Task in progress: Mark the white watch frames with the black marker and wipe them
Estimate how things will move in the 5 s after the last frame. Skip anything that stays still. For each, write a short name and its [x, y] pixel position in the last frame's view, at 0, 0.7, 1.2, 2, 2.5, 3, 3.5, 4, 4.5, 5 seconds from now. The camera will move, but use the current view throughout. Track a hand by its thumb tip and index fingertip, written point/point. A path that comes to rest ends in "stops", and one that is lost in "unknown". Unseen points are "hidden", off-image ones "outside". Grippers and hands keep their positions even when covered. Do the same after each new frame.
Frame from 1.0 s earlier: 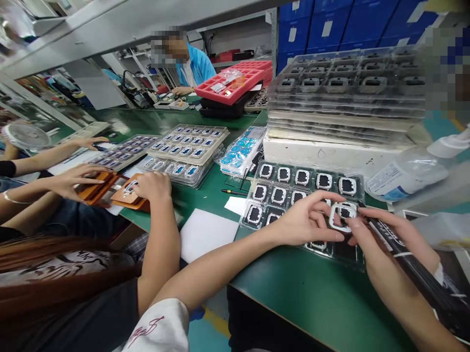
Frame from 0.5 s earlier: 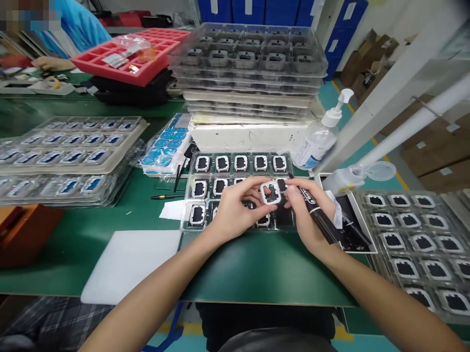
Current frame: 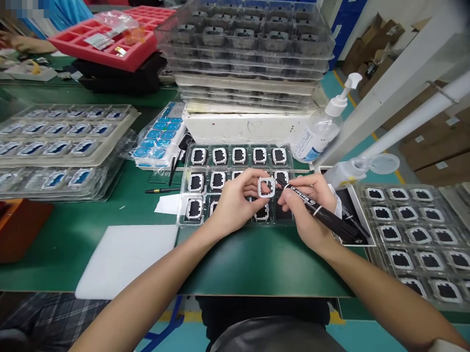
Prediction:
black marker: [320, 211] [309, 218] [312, 212] [313, 207] stops
right hand: [285, 188]/[293, 186] [276, 196]/[283, 197] [277, 191]/[280, 192] stops

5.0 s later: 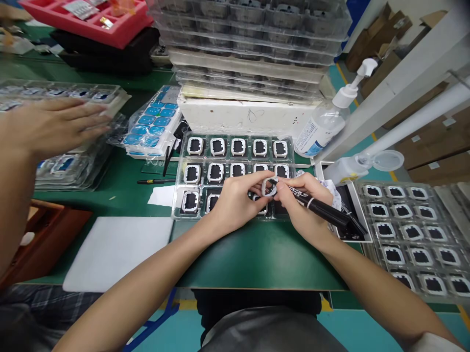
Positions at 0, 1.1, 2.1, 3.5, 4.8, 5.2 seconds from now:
white watch frame: [269, 187] [269, 188] [269, 181] [257, 165] [260, 168] [264, 171]
black marker: [314, 203] [307, 211] [328, 214] [297, 199] stops
small white wiping cloth: hidden hidden hidden [303, 185] [375, 190] [381, 207]
left hand: [266, 195]/[277, 176] [267, 196]/[277, 178] [275, 199]/[273, 172] [267, 182]/[254, 151] [265, 184]/[260, 153] [266, 187]/[263, 158]
right hand: [279, 183]/[281, 188] [279, 189]/[280, 191] [291, 189]/[290, 202] [311, 191]/[307, 193] [377, 192]/[383, 189] [381, 200]/[387, 196]

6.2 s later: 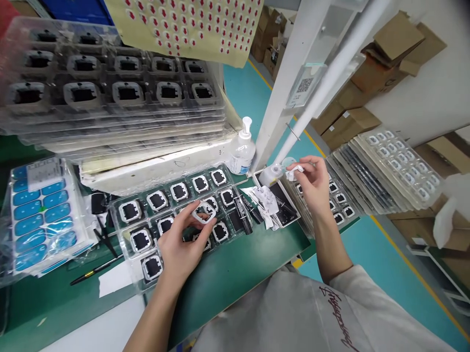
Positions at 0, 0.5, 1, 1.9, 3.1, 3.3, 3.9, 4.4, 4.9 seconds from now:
small white wiping cloth: [294, 173] [286, 168] [280, 168] [281, 169] [282, 169] [280, 168] [259, 202] [233, 216] [238, 226]
left hand: [212, 220]/[199, 202] [214, 219]/[202, 202] [214, 220]/[202, 202] [216, 222]/[204, 204] [217, 222]/[205, 204] [217, 221]/[206, 204] [219, 223]/[205, 204] [220, 225]/[203, 203] [205, 233]/[196, 204]
right hand: [293, 168]/[299, 161] [282, 166]/[278, 165] [285, 175]/[270, 167] [286, 176]/[272, 168] [284, 176]/[272, 167] [285, 173]/[275, 169] [261, 198]/[262, 186] [243, 215]/[235, 213] [238, 214]/[233, 209]

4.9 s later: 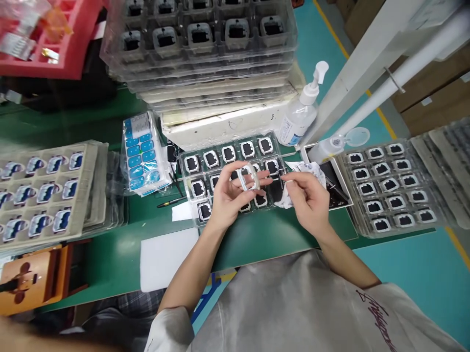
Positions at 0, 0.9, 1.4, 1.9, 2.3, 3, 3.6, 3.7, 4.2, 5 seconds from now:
white watch frame: [248, 178] [277, 212] [276, 210] [276, 210] [277, 210] [278, 209] [256, 180] [256, 179] [254, 181] [259, 180]
small white wiping cloth: [286, 196] [285, 185] [285, 187] [299, 178] [284, 191] [299, 178] [286, 186] [285, 188] [284, 188] [271, 203]
left hand: [256, 193]/[246, 166] [281, 231]/[281, 201] [278, 231]/[279, 200] [280, 231]/[283, 201] [279, 230]/[284, 202] [282, 229]/[286, 201] [269, 192]/[253, 172] [268, 192]/[253, 172] [267, 192]/[251, 172] [271, 193]/[252, 176]
right hand: [287, 183]/[282, 177] [274, 181]/[268, 179] [272, 184]/[267, 181] [298, 166]/[296, 164] [274, 183]/[268, 182] [287, 169]/[283, 169] [287, 183]/[289, 167] [285, 185]/[286, 172] [297, 188]/[292, 197] [274, 192]/[268, 192]

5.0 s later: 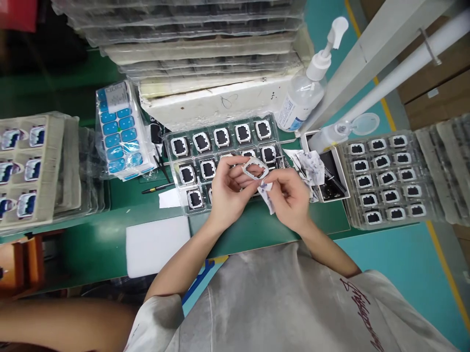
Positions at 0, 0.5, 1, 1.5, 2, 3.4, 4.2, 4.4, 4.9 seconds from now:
white watch frame: [255, 168] [254, 167] [244, 166] [243, 167] [244, 170] [236, 169] [249, 171] [247, 170] [243, 169]
small white wiping cloth: [267, 194] [268, 184] [265, 182] [266, 177] [264, 179] [274, 176] [268, 183] [267, 178] [262, 178]
left hand: [267, 183]/[248, 163] [262, 181]/[255, 151] [263, 181]/[244, 149] [259, 180]/[242, 150] [263, 182]/[243, 152] [258, 180]/[237, 150] [263, 182]/[250, 158] [267, 185]/[249, 156] [255, 177]/[243, 157]
right hand: [271, 182]/[264, 182] [265, 180]/[272, 174] [275, 183]/[263, 182] [278, 184]/[262, 174] [269, 184]/[263, 178] [273, 180]/[269, 171] [269, 186]/[265, 177] [272, 185]/[265, 182] [267, 185]/[258, 180]

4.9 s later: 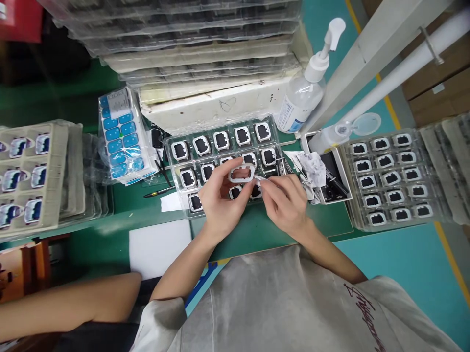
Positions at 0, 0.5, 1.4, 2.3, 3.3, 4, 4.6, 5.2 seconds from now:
white watch frame: [242, 173] [243, 174] [239, 173] [249, 181] [246, 176] [253, 178] stops
small white wiping cloth: [262, 181] [265, 182] [262, 183] [266, 183] [273, 189] [259, 186] [255, 190] [255, 189]
left hand: [254, 181]/[242, 161] [256, 183]/[245, 163] [257, 181]/[241, 160] [259, 188]/[253, 173] [264, 187]/[247, 159] [263, 187]/[252, 167] [266, 192]/[250, 171] [263, 189]/[255, 171]
right hand: [267, 188]/[258, 184] [268, 188]/[255, 183] [261, 192]/[259, 184] [269, 188]/[259, 181] [275, 183]/[273, 178] [267, 192]/[252, 186] [266, 195]/[248, 190] [267, 194]/[248, 188]

